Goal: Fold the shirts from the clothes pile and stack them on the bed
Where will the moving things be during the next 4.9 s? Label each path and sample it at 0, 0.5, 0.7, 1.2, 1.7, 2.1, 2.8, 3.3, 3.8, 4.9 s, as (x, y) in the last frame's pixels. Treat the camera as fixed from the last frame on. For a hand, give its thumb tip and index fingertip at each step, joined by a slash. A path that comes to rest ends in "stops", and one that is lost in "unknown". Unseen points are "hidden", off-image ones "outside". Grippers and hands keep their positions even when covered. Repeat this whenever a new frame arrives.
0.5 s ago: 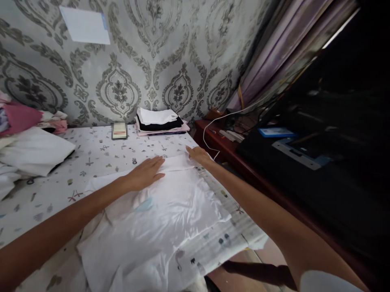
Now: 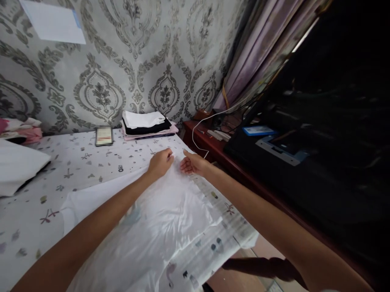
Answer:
white T-shirt: (149, 223) (145, 224) (147, 223) (147, 225) (149, 233) (149, 229) (145, 233) (142, 232) (141, 228) (138, 207)
left hand: (172, 157)/(173, 159) (158, 163)/(163, 164) (161, 169)/(167, 166) (169, 175)/(173, 168) (135, 186)/(140, 175) (92, 200)/(96, 180) (102, 224)/(107, 196) outside outside (91, 227)/(92, 218)
right hand: (183, 151)/(179, 163) (171, 154)/(171, 155) (172, 158)/(172, 155) (176, 154)/(172, 151) (157, 167)/(157, 158) (158, 168)/(159, 158) (129, 208)/(122, 191) (207, 241)/(196, 223) (211, 212)/(205, 209) (193, 183)/(202, 192)

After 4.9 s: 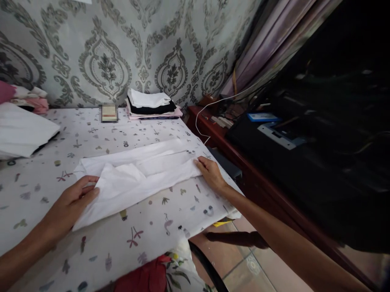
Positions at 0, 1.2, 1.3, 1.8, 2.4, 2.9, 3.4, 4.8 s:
left hand: (104, 183)/(103, 180) (97, 197)/(101, 189) (98, 196)/(101, 193) (101, 185)/(101, 189) (135, 191)/(141, 174) (134, 194)/(138, 175) (75, 168)/(77, 174) (86, 212)/(79, 216)
right hand: (194, 160)/(201, 168) (135, 168)/(142, 169) (136, 168)/(142, 169) (131, 172)/(132, 161) (143, 162)/(142, 158) (135, 196)/(133, 168) (129, 189)/(127, 174) (125, 175)/(118, 171)

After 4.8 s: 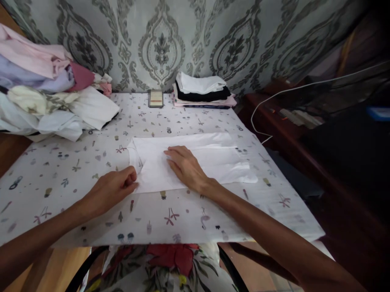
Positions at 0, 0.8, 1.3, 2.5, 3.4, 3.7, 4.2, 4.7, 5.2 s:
white T-shirt: (188, 161) (185, 160) (187, 161) (188, 161) (195, 161) (189, 163) (187, 161) (188, 160) (202, 155)
left hand: (136, 183)/(131, 184) (136, 183)/(132, 182) (173, 164)/(173, 165) (200, 182)/(210, 173) (195, 176)/(196, 154) (183, 161)/(187, 143) (159, 140)/(159, 131) (140, 139)/(138, 138) (174, 116)/(172, 112)
right hand: (169, 159)/(162, 154) (171, 148)/(169, 148) (176, 147)/(176, 137) (253, 160)/(252, 166) (215, 151)/(216, 139) (215, 149)/(216, 136) (150, 176)/(152, 156) (139, 190)/(133, 189) (181, 183)/(176, 180)

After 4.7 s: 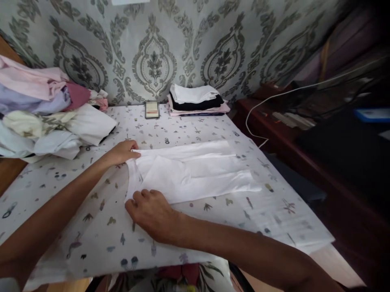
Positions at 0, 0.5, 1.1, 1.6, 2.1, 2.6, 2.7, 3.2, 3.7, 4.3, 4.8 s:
white T-shirt: (188, 172) (201, 169) (213, 173) (212, 172) (211, 173) (207, 172) (207, 172) (207, 173) (206, 169) (206, 170) (185, 170)
left hand: (138, 154)/(136, 153) (171, 131)/(169, 127) (201, 141)/(200, 141) (191, 143)/(188, 145) (184, 149)/(179, 149) (174, 148)/(169, 148) (175, 148)/(169, 149) (174, 147)/(172, 145) (202, 168)/(201, 152) (173, 147)/(168, 147) (157, 149)/(154, 142)
right hand: (140, 210)/(134, 209) (183, 203)/(177, 200) (226, 197)/(223, 184) (232, 190)/(229, 184) (204, 194)/(204, 206) (188, 192)/(194, 202) (192, 190)/(194, 200) (200, 200)/(202, 207) (184, 214)/(188, 186) (181, 201)/(180, 198) (174, 208)/(169, 213)

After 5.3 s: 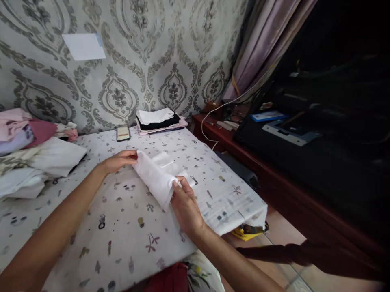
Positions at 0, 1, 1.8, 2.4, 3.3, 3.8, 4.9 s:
white T-shirt: (158, 176) (172, 171) (173, 173) (166, 170) (166, 170) (168, 175) (166, 142)
left hand: (136, 162)/(141, 157) (162, 151)/(162, 149) (164, 165)/(167, 165) (160, 150)/(162, 146) (146, 160)/(148, 159) (138, 160)/(138, 162) (155, 149)/(155, 147)
right hand: (173, 180)/(174, 186) (182, 186)/(187, 175) (189, 180)/(186, 177) (163, 194)/(171, 170) (166, 190)/(171, 173) (169, 162)/(167, 156) (173, 122)/(177, 127)

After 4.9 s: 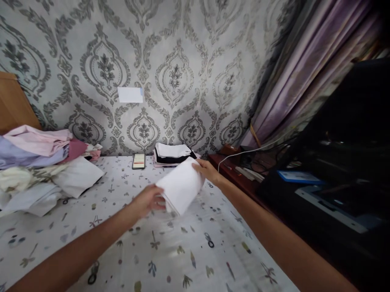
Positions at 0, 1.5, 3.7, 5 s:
white T-shirt: (181, 186) (175, 149) (170, 150) (170, 150)
cream shirt with grey lettering: (21, 176) (21, 176) (8, 137) (147, 207)
light pink shirt: (40, 141) (40, 141) (86, 150) (84, 160)
left hand: (169, 190)/(168, 187) (117, 157)/(119, 156) outside (124, 165)/(120, 161)
right hand: (190, 164)/(193, 168) (159, 148)/(157, 145) (84, 154)/(86, 156) (174, 199)/(186, 198)

